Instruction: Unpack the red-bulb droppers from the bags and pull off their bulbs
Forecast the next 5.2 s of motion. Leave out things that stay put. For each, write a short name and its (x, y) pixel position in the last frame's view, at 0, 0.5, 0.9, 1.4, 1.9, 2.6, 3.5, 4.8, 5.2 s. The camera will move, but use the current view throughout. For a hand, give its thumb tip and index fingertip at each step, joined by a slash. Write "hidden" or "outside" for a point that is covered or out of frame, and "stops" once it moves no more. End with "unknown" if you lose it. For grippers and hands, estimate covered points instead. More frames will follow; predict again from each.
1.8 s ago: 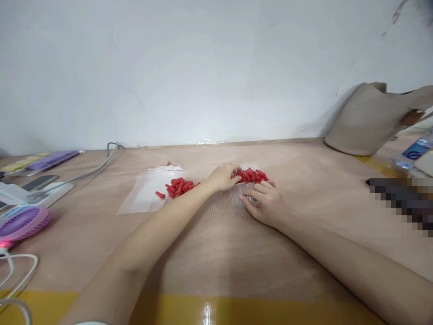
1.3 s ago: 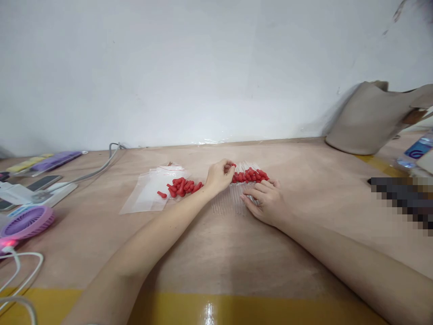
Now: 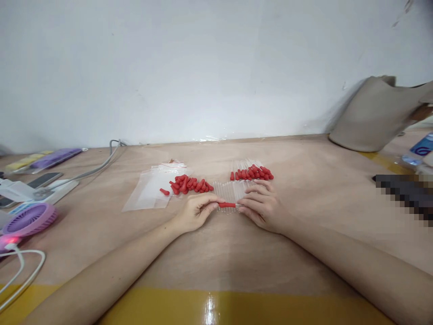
red rubber dropper bulb: (227, 205) (232, 211) (230, 219) (226, 224) (160, 178) (163, 183) hidden hidden hidden
clear glass dropper tube: (240, 206) (240, 211) (239, 218) (238, 224) (258, 183) (257, 194) hidden hidden hidden
red rubber dropper bulb: (232, 176) (232, 176) (232, 176) (232, 176) (232, 176) (232, 176) (232, 177) (224, 213) (229, 213)
left hand: (214, 204)/(223, 202) (237, 216)/(241, 206) (234, 221)/(239, 218) (226, 226)/(231, 222) (167, 178)/(166, 179) (167, 176)/(167, 179) (235, 176)/(226, 179) (230, 216)/(233, 205) (232, 215)/(237, 207)
right hand: (242, 209)/(239, 206) (243, 212)/(239, 210) (243, 220)/(241, 221) (250, 225)/(244, 223) (262, 188)/(259, 186) (249, 198)/(252, 192) (259, 190)/(259, 191) (243, 213)/(236, 208) (241, 214)/(234, 208)

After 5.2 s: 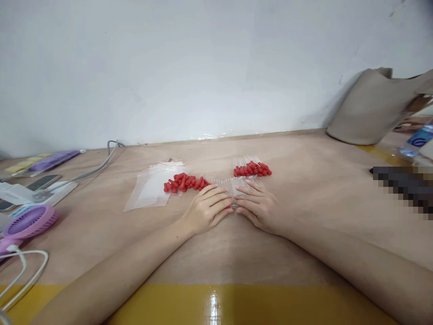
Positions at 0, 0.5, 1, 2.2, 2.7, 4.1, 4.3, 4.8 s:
red rubber dropper bulb: (227, 209) (227, 208) (174, 169) hidden hidden hidden hidden hidden
clear glass dropper tube: (235, 208) (236, 208) (255, 183) hidden hidden hidden hidden hidden
red rubber dropper bulb: hidden hidden hidden (236, 172) (239, 169) (229, 205) (228, 209) (225, 211)
left hand: (231, 211)/(236, 202) (230, 211)/(233, 206) (179, 170)/(179, 165) (227, 178)/(224, 178) (244, 167)/(239, 169) (230, 208)/(237, 203) (229, 211)/(235, 207) (227, 216)/(231, 211)
right hand: (240, 209)/(233, 204) (242, 211)/(236, 209) (260, 185)/(256, 181) (251, 192)/(253, 186) (258, 186)/(257, 184) (238, 207)/(233, 205) (240, 212)/(234, 210) (243, 216)/(240, 213)

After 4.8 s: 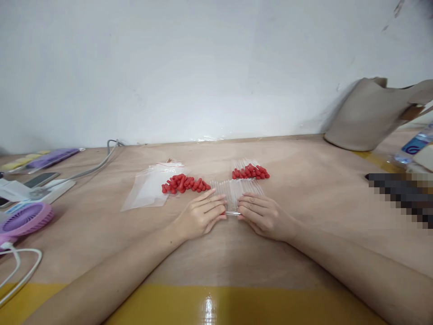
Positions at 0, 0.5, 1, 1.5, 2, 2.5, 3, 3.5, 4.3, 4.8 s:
red rubber dropper bulb: (223, 213) (168, 168) (164, 179) hidden hidden hidden hidden hidden hidden hidden
clear glass dropper tube: (233, 214) (258, 183) (257, 189) hidden hidden hidden hidden hidden hidden hidden
red rubber dropper bulb: hidden hidden hidden hidden (239, 171) (248, 168) (230, 194) (226, 202) (231, 207) (231, 210)
clear glass dropper tube: hidden hidden hidden hidden hidden hidden (247, 191) (239, 205) (238, 207) (238, 210)
left hand: (225, 218)/(229, 213) (174, 171)/(173, 165) (172, 174)/(167, 175) (176, 173)/(171, 169) (247, 174)/(239, 173) (255, 162)/(247, 170) (225, 198)/(222, 199) (220, 204)/(221, 204) (234, 211)/(238, 204) (232, 213)/(236, 211)
right hand: (240, 218)/(237, 215) (264, 187)/(258, 182) (260, 191)/(256, 187) (254, 191)/(255, 186) (257, 188)/(258, 181) (257, 187)/(256, 178) (251, 199)/(253, 174) (243, 209)/(240, 203) (242, 210)/(235, 206) (243, 215)/(241, 213)

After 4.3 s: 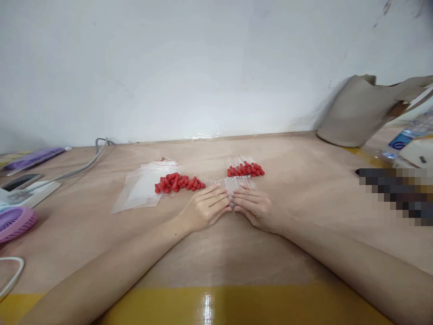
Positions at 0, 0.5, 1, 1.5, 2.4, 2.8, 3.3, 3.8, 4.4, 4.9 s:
red rubber dropper bulb: (227, 206) (226, 209) (225, 211) (218, 207) (163, 168) (160, 176) hidden hidden hidden hidden
clear glass dropper tube: (233, 206) (234, 209) (235, 211) (240, 206) (256, 186) (256, 189) hidden hidden hidden hidden
red rubber dropper bulb: hidden hidden hidden hidden hidden hidden (229, 173) (233, 169) (225, 171) (223, 204)
left hand: (229, 209)/(233, 203) (228, 212)/(231, 210) (226, 214)/(230, 212) (219, 210)/(221, 207) (168, 173)/(162, 167) (169, 169)/(162, 172) (181, 164)/(176, 167) (246, 171)/(237, 171) (228, 173)/(224, 176) (218, 208)/(218, 204)
right hand: (237, 209)/(231, 204) (238, 213)/(236, 212) (242, 214)/(237, 210) (253, 209)/(245, 205) (260, 188)/(258, 190) (261, 186)/(258, 190) (263, 183)/(258, 184) (266, 181)/(262, 183) (264, 180)/(264, 169) (241, 208)/(239, 199)

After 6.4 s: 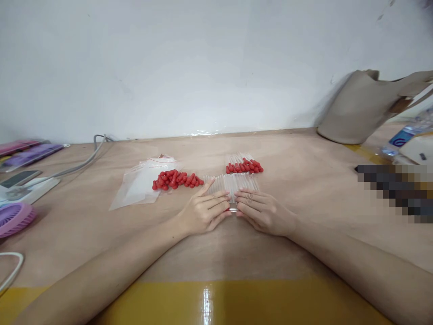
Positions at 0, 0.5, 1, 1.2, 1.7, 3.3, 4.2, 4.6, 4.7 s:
red rubber dropper bulb: (227, 210) (222, 208) (176, 155) (155, 155) (150, 172) (150, 176) stops
clear glass dropper tube: (235, 209) (235, 210) (256, 176) (255, 177) (255, 188) hidden hidden hidden hidden
red rubber dropper bulb: hidden hidden hidden hidden hidden (219, 166) (210, 193) (221, 201) (223, 205)
clear glass dropper tube: hidden hidden hidden hidden hidden (223, 157) (232, 193) (232, 202) (232, 205)
left hand: (229, 212)/(232, 209) (220, 211)/(224, 210) (178, 160)/(179, 155) (162, 160)/(160, 156) (161, 167)/(155, 173) (220, 161)/(218, 167) (214, 196)/(215, 194) (222, 205)/(226, 200) (225, 208)/(228, 203)
right hand: (240, 214)/(235, 212) (249, 212)/(241, 209) (264, 181)/(258, 175) (261, 181)/(255, 176) (253, 184)/(253, 182) (262, 173)/(259, 175) (266, 174)/(261, 172) (236, 206)/(232, 203) (237, 206)/(233, 206)

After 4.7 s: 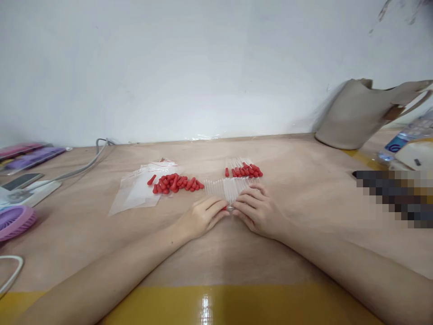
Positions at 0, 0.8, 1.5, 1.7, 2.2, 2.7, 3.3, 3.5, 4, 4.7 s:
red rubber dropper bulb: (223, 209) (214, 210) (159, 167) (158, 172) (152, 168) hidden hidden hidden hidden hidden
clear glass dropper tube: (232, 209) (243, 208) (256, 181) (255, 183) (254, 189) hidden hidden hidden hidden hidden
glass dropper with red bulb: (227, 170) (227, 170) (227, 170) (227, 170) (227, 170) (227, 170) (219, 166) (227, 182) (232, 190) (227, 211)
left hand: (225, 212)/(228, 207) (216, 212)/(214, 213) (164, 171)/(160, 166) (163, 174)/(160, 172) (158, 165)/(155, 169) (211, 173)/(206, 175) (222, 169)/(218, 176) (229, 191)/(224, 195) (229, 204)/(235, 191) (223, 212)/(225, 209)
right hand: (237, 210)/(233, 210) (252, 210)/(247, 208) (260, 184)/(257, 181) (259, 186)/(256, 182) (255, 184)/(254, 185) (260, 179)/(257, 184) (260, 181)/(257, 185) (250, 188)/(247, 192) (247, 197)/(242, 196) (234, 211)/(230, 208)

